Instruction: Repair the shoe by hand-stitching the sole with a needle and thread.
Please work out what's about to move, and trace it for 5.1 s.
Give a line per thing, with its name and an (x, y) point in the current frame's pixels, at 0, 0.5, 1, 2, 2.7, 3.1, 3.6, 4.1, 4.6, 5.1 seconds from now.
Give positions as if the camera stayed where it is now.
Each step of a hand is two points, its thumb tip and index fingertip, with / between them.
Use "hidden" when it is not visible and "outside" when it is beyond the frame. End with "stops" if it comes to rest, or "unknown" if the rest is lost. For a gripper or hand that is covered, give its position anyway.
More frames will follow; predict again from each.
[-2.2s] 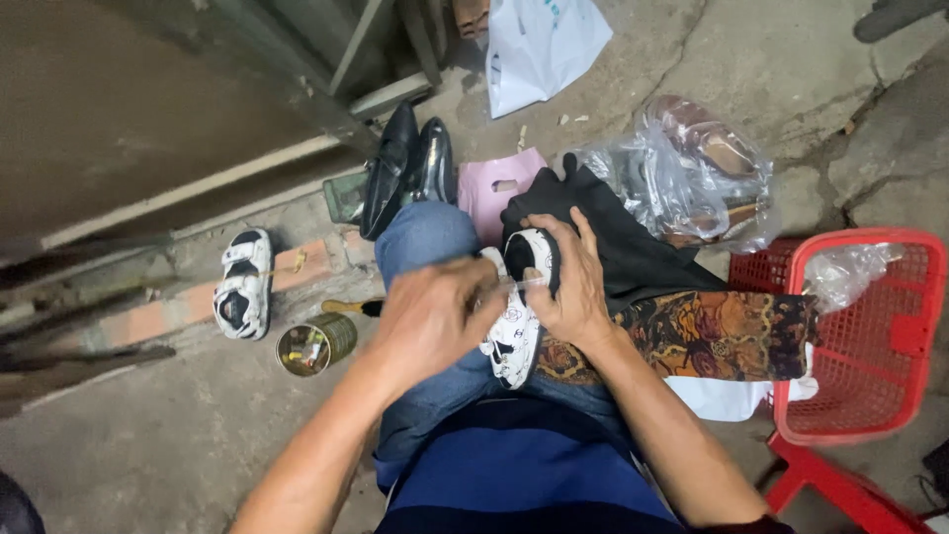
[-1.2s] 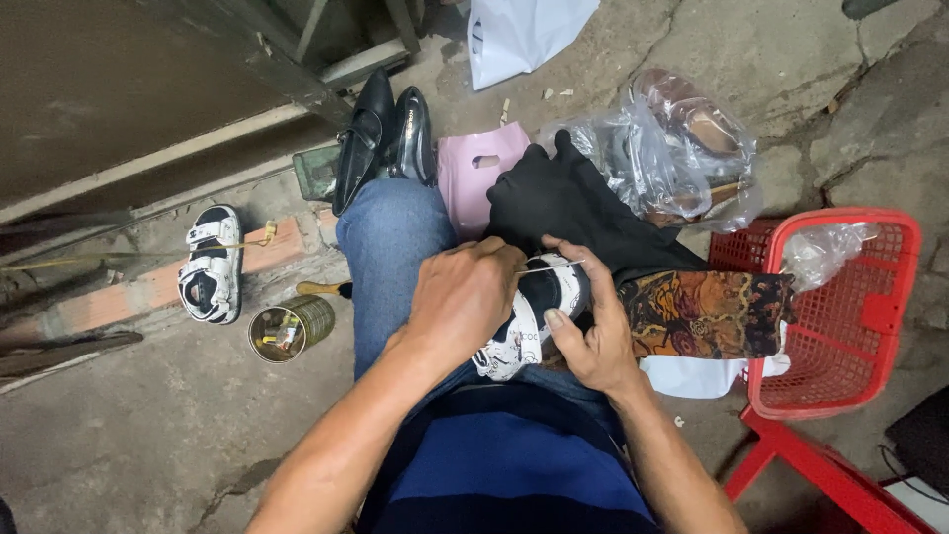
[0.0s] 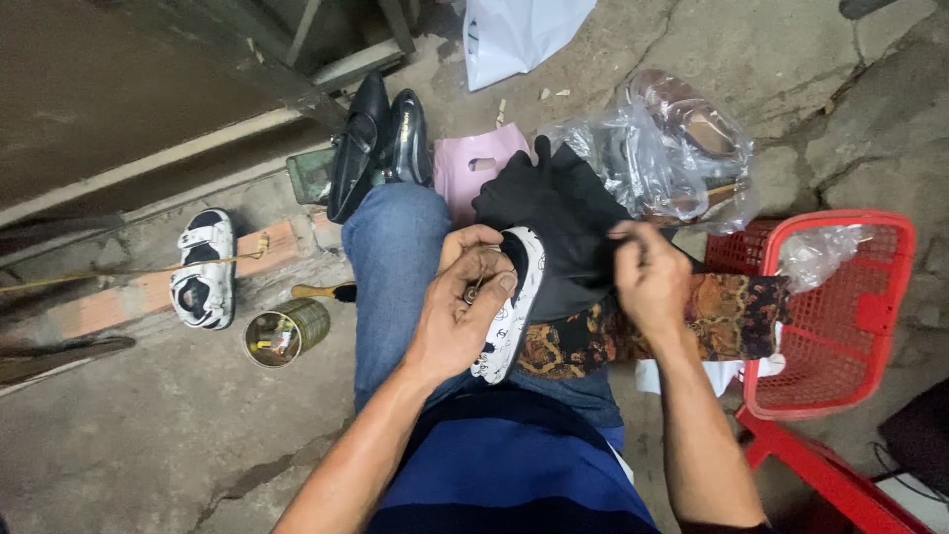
white patterned sandal with black sole: (509, 304) (509, 306) (509, 301) (566, 316) (574, 323) (576, 325) (572, 328) (512, 334) (498, 314) (500, 321)
stitching awl: (474, 288) (466, 288) (475, 282) (495, 287) (536, 294) (541, 288) (535, 284) (446, 261) (446, 250) (445, 251)
left hand: (507, 278)/(510, 280) (495, 290)/(501, 289) (509, 281)/(516, 286) (493, 337)/(503, 284) (529, 320)/(550, 281) (537, 311)/(559, 270) (522, 307)/(544, 269) (436, 281)/(465, 263) (432, 260)/(471, 250) (439, 257)/(470, 253)
right hand: (633, 248)/(611, 241) (563, 247)/(560, 226) (566, 270)/(567, 233) (604, 275)/(594, 273) (576, 286)/(579, 287) (575, 288)/(579, 287) (562, 291)/(569, 278) (481, 296)/(510, 273) (466, 280)/(501, 249) (470, 281)/(507, 250)

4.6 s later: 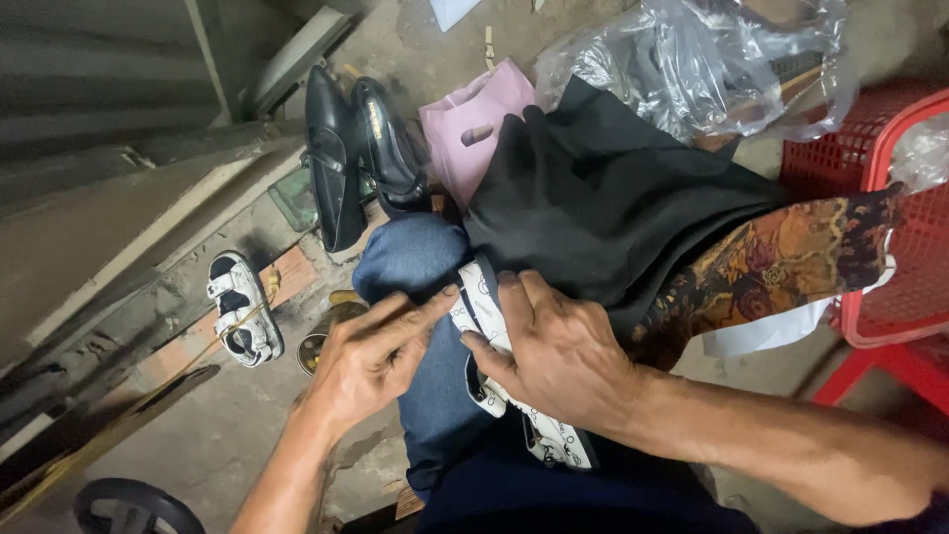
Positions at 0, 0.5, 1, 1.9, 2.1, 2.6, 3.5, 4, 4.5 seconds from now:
white patterned sandal with black sole: (510, 365) (518, 366) (505, 381) (493, 395) (488, 387) (488, 371) (495, 382) (489, 390) (493, 366)
stitching awl: (433, 304) (432, 305) hidden hidden hidden hidden (422, 331) (384, 351) (378, 350)
left hand: (420, 318)/(462, 298) (426, 316)/(463, 298) (430, 328)/(445, 313) (415, 365)/(433, 350) (417, 338)/(437, 330) (436, 314)/(444, 311) (467, 345)/(413, 329) (417, 364)/(377, 347) (404, 359)/(366, 357)
right hand: (465, 332)/(500, 279) (470, 331)/(508, 277) (454, 387)/(494, 304) (684, 276)/(690, 253) (498, 328)/(471, 287) (542, 396)/(522, 384) (498, 302)/(471, 295) (487, 337)/(460, 302) (557, 319)/(522, 290)

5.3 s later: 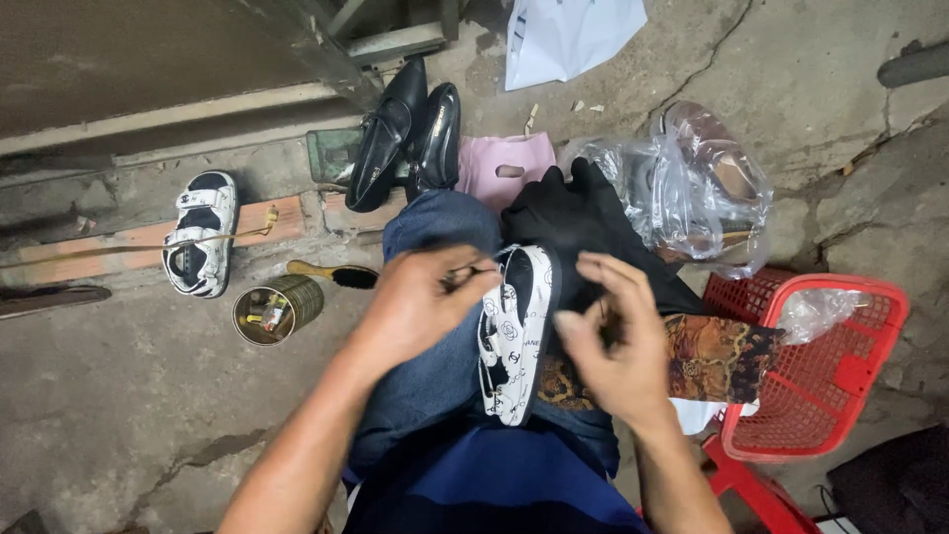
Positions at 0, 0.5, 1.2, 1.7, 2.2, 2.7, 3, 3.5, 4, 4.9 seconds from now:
white patterned sandal with black sole: (515, 335) (521, 332) (519, 332) (521, 331) (526, 334) (526, 324) (557, 312) (616, 373) (610, 371) (553, 354)
stitching awl: (469, 270) (498, 295) (507, 266) (493, 274) (496, 282) (478, 266) (482, 283) (581, 334) (586, 330) (516, 284)
left hand: (498, 283)/(493, 282) (519, 302)/(517, 305) (517, 276)/(504, 281) (519, 292)/(524, 294) (525, 295)/(529, 299) (496, 286)/(495, 267) (483, 311)/(495, 263) (555, 360)/(592, 329) (567, 359)/(597, 324) (504, 303)/(533, 285)
right hand: (573, 319)/(590, 274) (538, 312)/(564, 285) (542, 311)/(574, 303) (641, 294)/(644, 324) (554, 324)/(582, 307) (516, 334)/(559, 295) (577, 293)/(600, 270) (663, 342)/(629, 320) (627, 319)/(625, 337) (551, 316)/(564, 288)

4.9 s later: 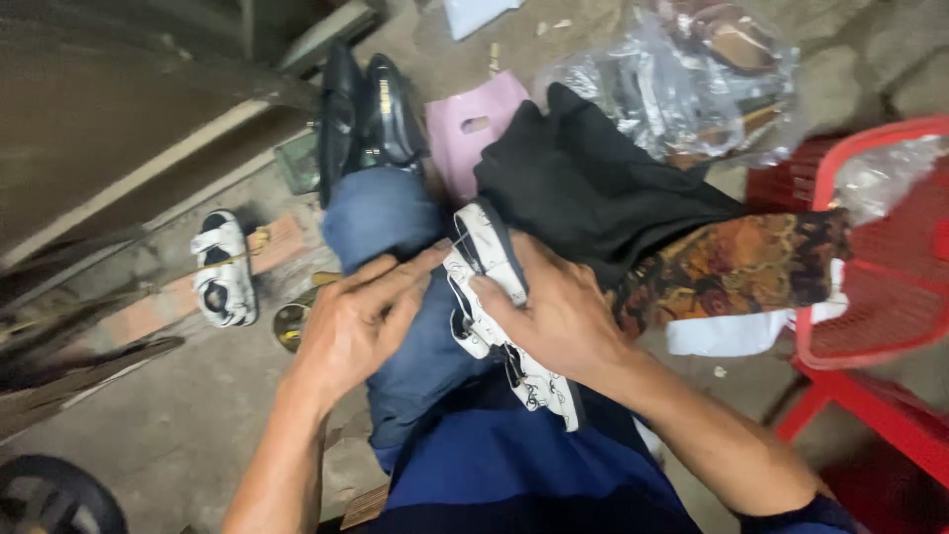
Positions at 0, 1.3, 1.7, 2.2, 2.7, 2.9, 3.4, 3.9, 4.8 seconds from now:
white patterned sandal with black sole: (509, 319) (434, 318) (432, 333) (437, 342) (463, 312) (464, 315) (468, 310) (475, 315) (482, 315)
stitching awl: (430, 261) hidden hidden (358, 275) (416, 230) (420, 235) (434, 230) (410, 250) (375, 264)
left hand: (421, 283)/(449, 257) (368, 241)/(382, 234) (356, 266)/(377, 250) (376, 276)/(392, 254) (435, 249)/(441, 228) (441, 253)/(447, 234) (451, 250)/(451, 231) (447, 257)/(394, 247) (385, 253)/(376, 278)
right hand: (482, 283)/(502, 248) (517, 249)/(506, 251) (641, 173)/(650, 150) (498, 271)/(479, 262) (532, 295)/(519, 298) (530, 246)/(518, 237) (507, 235)/(490, 190) (472, 219)/(449, 216) (545, 314)/(525, 292)

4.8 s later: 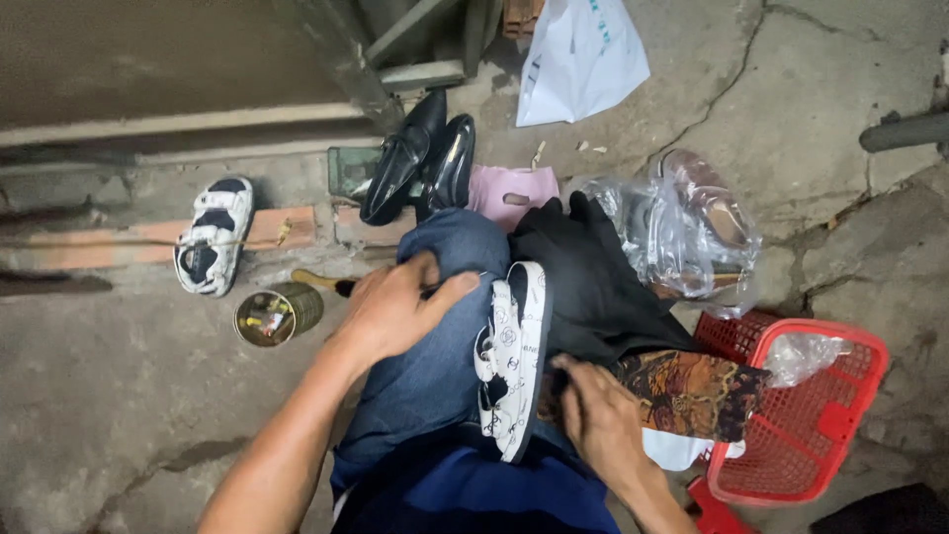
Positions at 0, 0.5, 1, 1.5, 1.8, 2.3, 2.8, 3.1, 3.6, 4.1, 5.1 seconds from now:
white patterned sandal with black sole: (513, 360) (513, 356) (510, 355) (508, 349) (511, 344) (507, 347) (570, 356) (603, 385) (598, 385) (598, 381) (531, 374)
stitching awl: (449, 279) (483, 266) (492, 252) (490, 254) (494, 251) (496, 260) (494, 274) (586, 342) (612, 356) (597, 350) (513, 300)
left hand: (473, 273)/(435, 291) (497, 277)/(498, 261) (512, 272)/(497, 279) (508, 273)/(506, 281) (508, 271)/(508, 278) (518, 277)/(515, 285) (486, 312)/(505, 275) (590, 366)/(602, 314) (592, 381)/(618, 348) (583, 375)/(618, 338) (494, 324)/(523, 300)
right hand: (574, 378)/(564, 352) (591, 357)/(586, 330) (526, 338)/(554, 326) (693, 341)/(668, 375) (567, 299)/(575, 267) (551, 342)/(552, 307) (594, 337)/(595, 300) (647, 381)/(622, 342) (628, 348)/(639, 361) (635, 339)/(625, 345) (542, 342)/(570, 308)

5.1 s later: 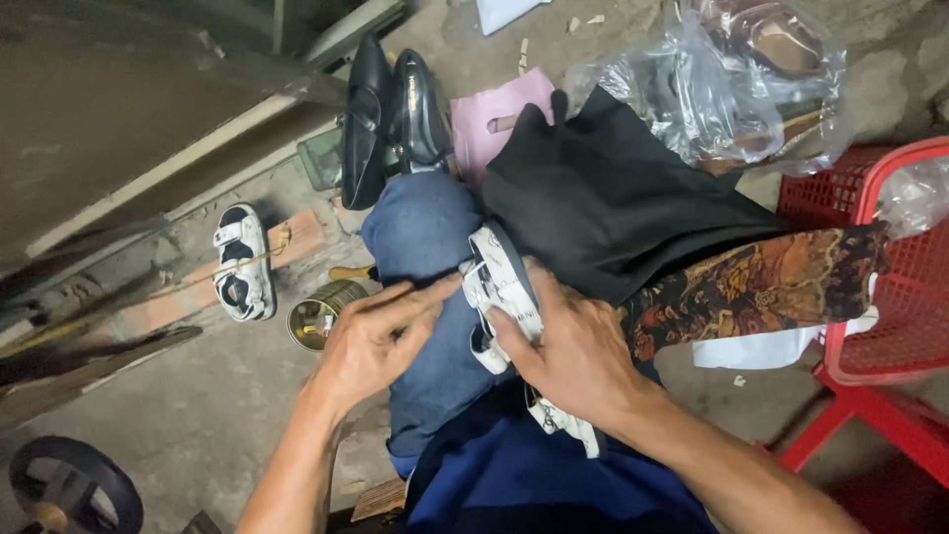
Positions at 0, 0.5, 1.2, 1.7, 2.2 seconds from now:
white patterned sandal with black sole: (522, 338) (529, 324) (528, 332) (519, 332) (463, 314)
stitching awl: (448, 282) (469, 265) (467, 263) (452, 275) hidden
left hand: (437, 313)/(457, 280) (447, 291)/(480, 262) (460, 278)/(492, 268) (473, 279)/(499, 266) (418, 267)/(427, 262)
right hand: (495, 315)/(528, 263) (504, 306)/(538, 251) (505, 304)/(538, 259) (502, 306)/(536, 261) (430, 378)/(472, 288)

